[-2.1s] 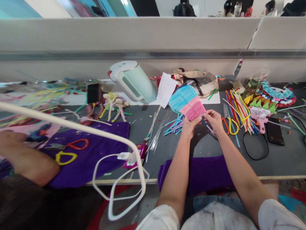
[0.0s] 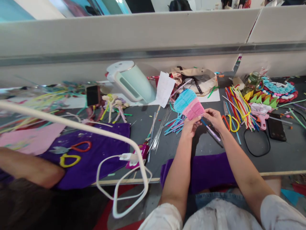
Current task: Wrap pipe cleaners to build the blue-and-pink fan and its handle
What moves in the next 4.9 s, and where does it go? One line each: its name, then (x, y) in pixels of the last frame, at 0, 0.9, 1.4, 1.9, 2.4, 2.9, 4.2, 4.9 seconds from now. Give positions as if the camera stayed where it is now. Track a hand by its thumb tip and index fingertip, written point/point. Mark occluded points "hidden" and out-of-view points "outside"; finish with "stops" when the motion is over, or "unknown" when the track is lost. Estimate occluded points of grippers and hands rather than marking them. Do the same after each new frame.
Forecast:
blue-and-pink pipe cleaner fan: (190, 105) (198, 107) (196, 106) (196, 106) (192, 105) (189, 105) (196, 100) (201, 98)

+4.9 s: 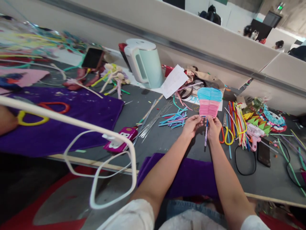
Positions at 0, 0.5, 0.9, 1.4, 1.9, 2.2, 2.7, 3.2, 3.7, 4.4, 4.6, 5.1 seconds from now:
blue-and-pink pipe cleaner fan: (209, 104) (211, 104) (211, 104) (213, 106) (216, 106) (212, 106) (217, 106) (214, 106) (209, 106) (206, 107) (205, 108) (209, 105)
right hand: (209, 117)/(209, 118) (209, 117)/(209, 118) (209, 117)/(209, 117) (206, 117)/(207, 119) (206, 118)/(207, 119) (206, 118)/(206, 121) (206, 119)/(207, 119) (204, 119)/(204, 119) (204, 119)/(204, 120) (203, 119)/(204, 121) (202, 119)/(203, 121) (202, 122)/(203, 118)

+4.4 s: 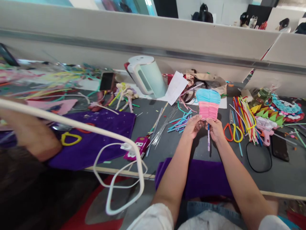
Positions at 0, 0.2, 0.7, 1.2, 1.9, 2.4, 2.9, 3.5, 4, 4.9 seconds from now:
blue-and-pink pipe cleaner fan: (208, 106) (207, 108) (211, 104) (197, 104) (196, 107) stops
left hand: (202, 116)/(201, 118) (202, 116)/(201, 118) (211, 120)/(208, 115) (205, 116)/(204, 115) (209, 120)/(207, 117) stops
right hand: (207, 119)/(208, 121) (206, 119)/(207, 121) (207, 121)/(207, 118) (212, 117)/(211, 118) (213, 117)/(212, 119) (212, 118)/(212, 117) (212, 119)/(211, 118) (212, 118)/(212, 117) (210, 118)/(212, 115) (213, 117)/(214, 118)

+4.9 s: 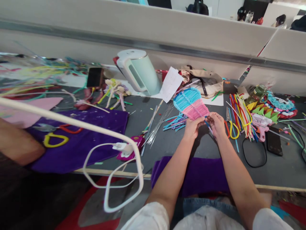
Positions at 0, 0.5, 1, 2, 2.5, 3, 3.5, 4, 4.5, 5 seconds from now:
right hand: (210, 115)/(211, 116) (210, 114)/(210, 115) (209, 114)/(210, 116) (208, 116)/(209, 113) (209, 117)/(214, 110) (209, 117)/(213, 111) (209, 115)/(214, 112) (208, 115)/(207, 117) stops

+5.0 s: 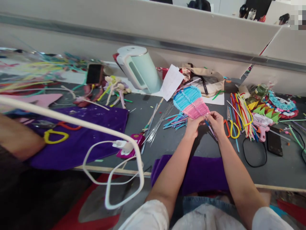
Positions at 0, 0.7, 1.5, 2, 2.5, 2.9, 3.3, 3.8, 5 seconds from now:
blue-and-pink pipe cleaner fan: (192, 103) (192, 104) (195, 106) (189, 103) (197, 108) (202, 108) (199, 100) (210, 95) (209, 101)
left hand: (207, 116)/(205, 115) (206, 116)/(204, 116) (205, 117)/(204, 116) (205, 114)/(203, 114) (208, 117)/(206, 116) (211, 118)/(210, 116) (209, 108)/(208, 111) (205, 109)/(204, 109) (208, 115)/(205, 114)
right hand: (208, 115)/(208, 116) (207, 115)/(207, 117) (209, 115)/(209, 117) (209, 114)/(207, 116) (209, 115)/(209, 118) (213, 114)/(213, 117) (214, 114)/(214, 111) (213, 113)/(213, 115) (217, 112)/(216, 115)

